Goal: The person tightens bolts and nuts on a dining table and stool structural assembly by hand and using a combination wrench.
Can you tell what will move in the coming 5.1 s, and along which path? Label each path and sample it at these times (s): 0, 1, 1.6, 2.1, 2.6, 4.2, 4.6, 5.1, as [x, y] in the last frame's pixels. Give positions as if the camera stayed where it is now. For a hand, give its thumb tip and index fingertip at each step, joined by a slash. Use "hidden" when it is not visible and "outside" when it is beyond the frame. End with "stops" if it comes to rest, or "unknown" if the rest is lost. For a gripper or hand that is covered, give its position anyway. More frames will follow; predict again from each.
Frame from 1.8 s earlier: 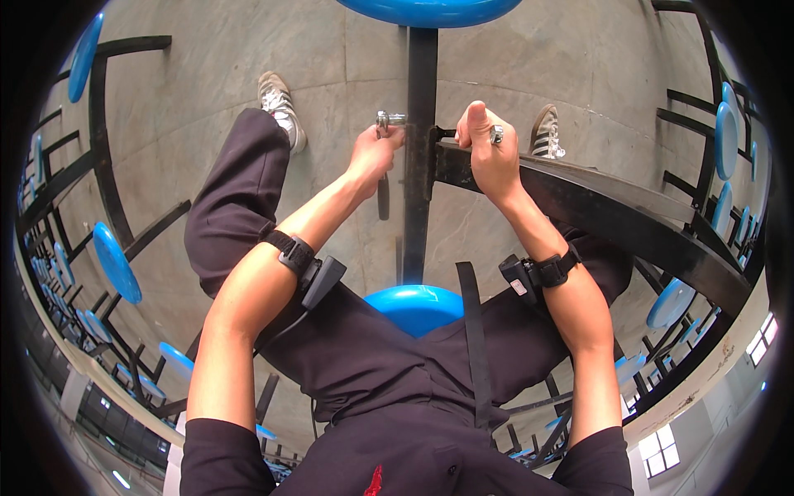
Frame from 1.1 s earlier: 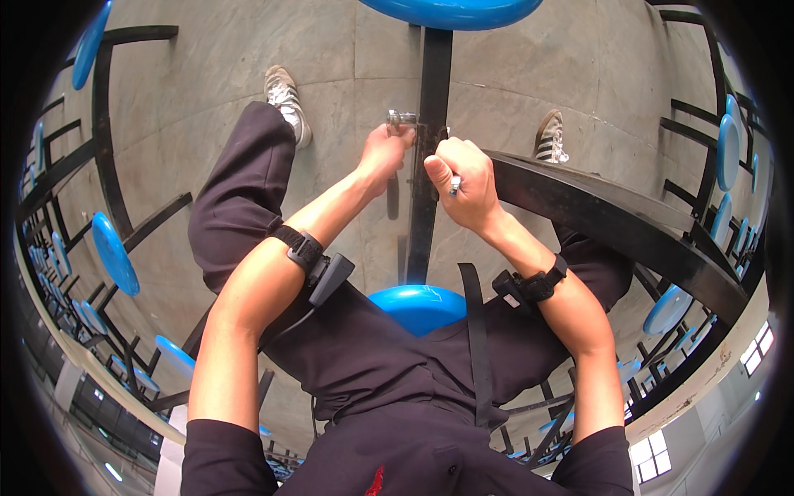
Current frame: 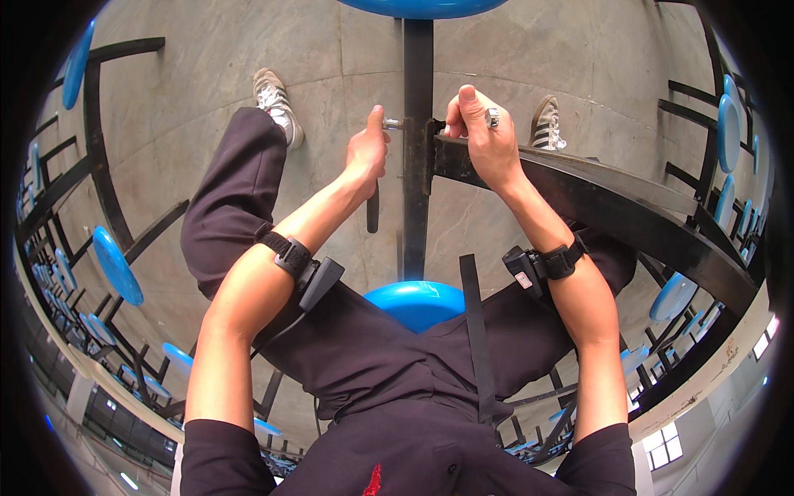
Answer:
silver combination wrench: [465, 123] [458, 126] [470, 105] [468, 108] [438, 142] [465, 105] [460, 108] [463, 95]
left hand: [380, 110]/[385, 144] [393, 117]/[393, 148] stops
right hand: [468, 88]/[455, 124] [447, 95]/[442, 126] [487, 60]/[460, 97] [476, 64]/[458, 100] [412, 128]/[431, 149] [467, 63]/[453, 100] [456, 70]/[449, 107] [463, 64]/[451, 97]

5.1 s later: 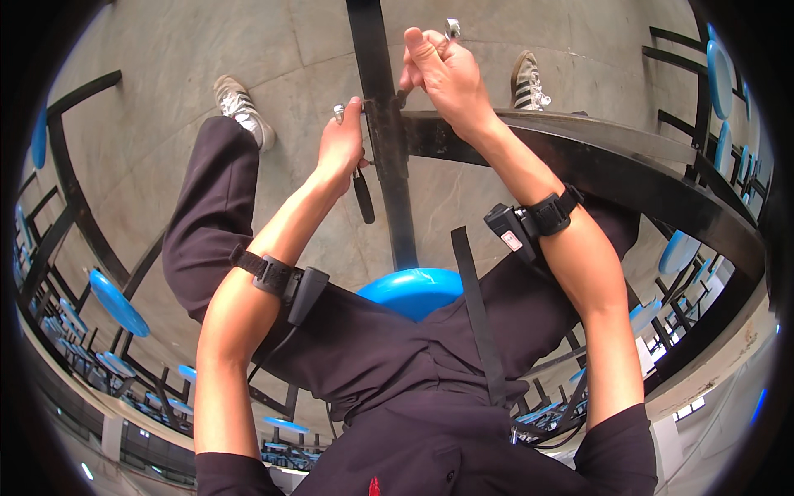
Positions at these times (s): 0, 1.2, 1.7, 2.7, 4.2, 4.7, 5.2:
silver combination wrench: [424, 67] [400, 65] [405, 114] [432, 94] [433, 73] [417, 69] hidden
right hand: [417, 34]/[412, 72] [396, 54]/[393, 62] [384, 102]/[405, 117] [430, 57]/[423, 104] [438, 28]/[421, 67] [416, 41]/[403, 51] [416, 47]/[408, 49]

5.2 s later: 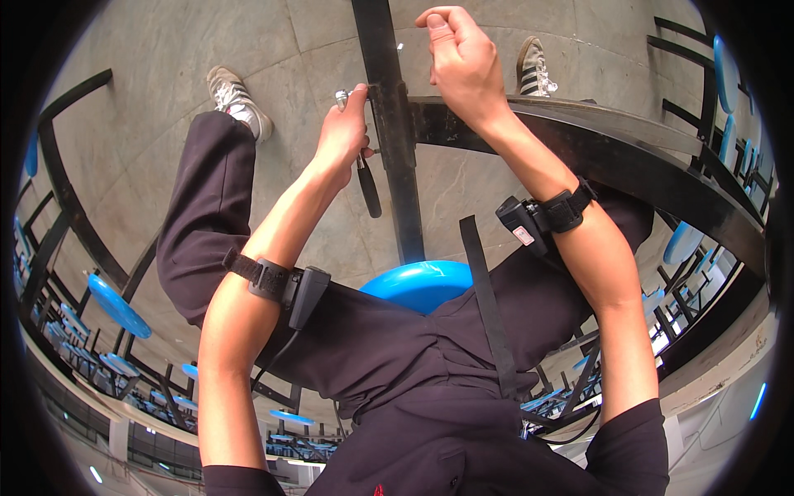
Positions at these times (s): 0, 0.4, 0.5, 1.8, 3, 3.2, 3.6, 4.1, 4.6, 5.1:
ratchet socket wrench with black handle: [360, 157] [361, 162] [362, 161] [393, 126] [378, 138] [376, 138] [376, 132] [380, 133] [379, 140] [374, 138]
silver combination wrench: hidden hidden hidden [394, 65] [384, 78] [384, 82] [376, 82] [380, 85] [380, 83] [383, 92]
left hand: [366, 86]/[364, 114] [365, 92]/[363, 118] [367, 89]/[365, 116] [398, 95]/[396, 122] [390, 110]/[391, 132] [387, 111]/[389, 130] [382, 105]/[385, 128] [387, 108]/[389, 131] stops
right hand: [421, 29]/[412, 31] [415, 36]/[404, 53] [417, 35]/[409, 54] [412, 106]/[421, 99] [377, 74]/[387, 74] [373, 81]/[382, 81] [378, 79]/[388, 80] [372, 76]/[382, 74] [374, 54]/[381, 49] [385, 54]/[392, 54]

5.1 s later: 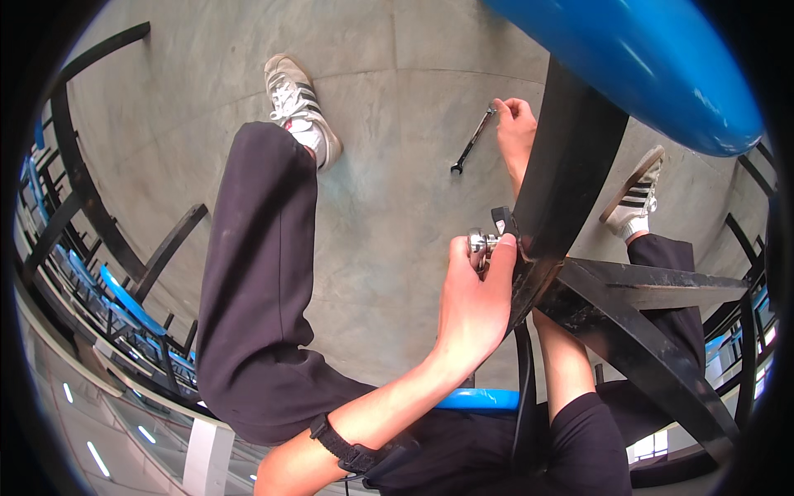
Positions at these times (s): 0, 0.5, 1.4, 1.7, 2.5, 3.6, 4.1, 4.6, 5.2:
ratchet socket wrench with black handle: [479, 260] [486, 255] [465, 257] [450, 255] hidden [448, 260] [448, 257] [452, 254] [442, 243]
silver combination wrench: [474, 139] [473, 139] hidden hidden [624, 243] [602, 225] [589, 165] [584, 166] [544, 288]
left hand: [504, 241]/[498, 252] [508, 237]/[493, 251] [490, 195]/[486, 210] [480, 177]/[473, 201] unknown
right hand: [493, 101]/[501, 103] [493, 105]/[500, 102] [516, 242]/[525, 228] [546, 316]/[562, 312] [684, 302]/[680, 312] [693, 251]/[650, 240] [681, 134]/[639, 159] [663, 132]/[625, 161] [520, 363]/[537, 360]

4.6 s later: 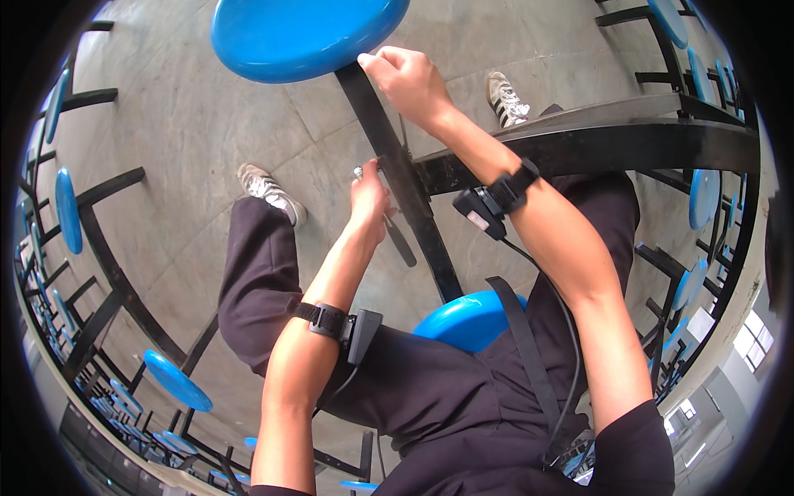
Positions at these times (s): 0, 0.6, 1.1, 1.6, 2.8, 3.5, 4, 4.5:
silver combination wrench: [399, 108] [429, 180] [465, 136] [441, 142] [411, 121] [407, 195] [441, 118] [395, 107]
left hand: [376, 160]/[380, 180] [367, 160]/[379, 179] [368, 162]/[377, 180] [360, 167]/[375, 180] [364, 164]/[380, 178] [364, 165]/[379, 172] [366, 162]/[381, 176] [369, 160]/[381, 175]
right hand: [367, 60]/[385, 84] [420, 215]/[440, 213] [456, 107]/[476, 134] [426, 129]/[450, 140] [383, 84]/[407, 112] [387, 242]/[406, 221] [429, 92]/[445, 121] [363, 69]/[382, 96]

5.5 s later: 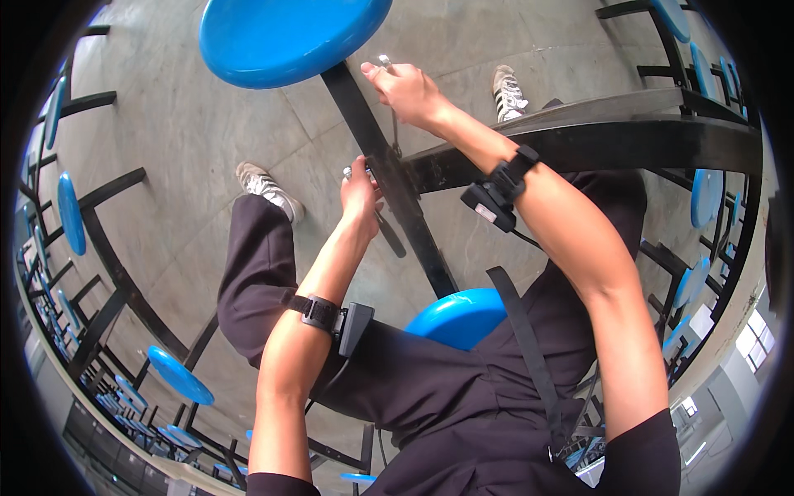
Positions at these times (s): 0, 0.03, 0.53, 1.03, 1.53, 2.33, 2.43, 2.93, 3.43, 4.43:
silver combination wrench: [392, 109] [390, 108] [408, 190] [395, 117] [378, 113] [381, 110] [379, 108] [381, 119] [410, 189] [412, 163]
right hand: [366, 67]/[383, 98] [365, 67]/[381, 98] [401, 213]/[416, 213] [380, 76]/[400, 110] [347, 73]/[366, 103] [363, 69]/[367, 91] [358, 69]/[362, 88] [354, 85]/[363, 106] [395, 226]/[414, 220] [388, 135]/[401, 155]

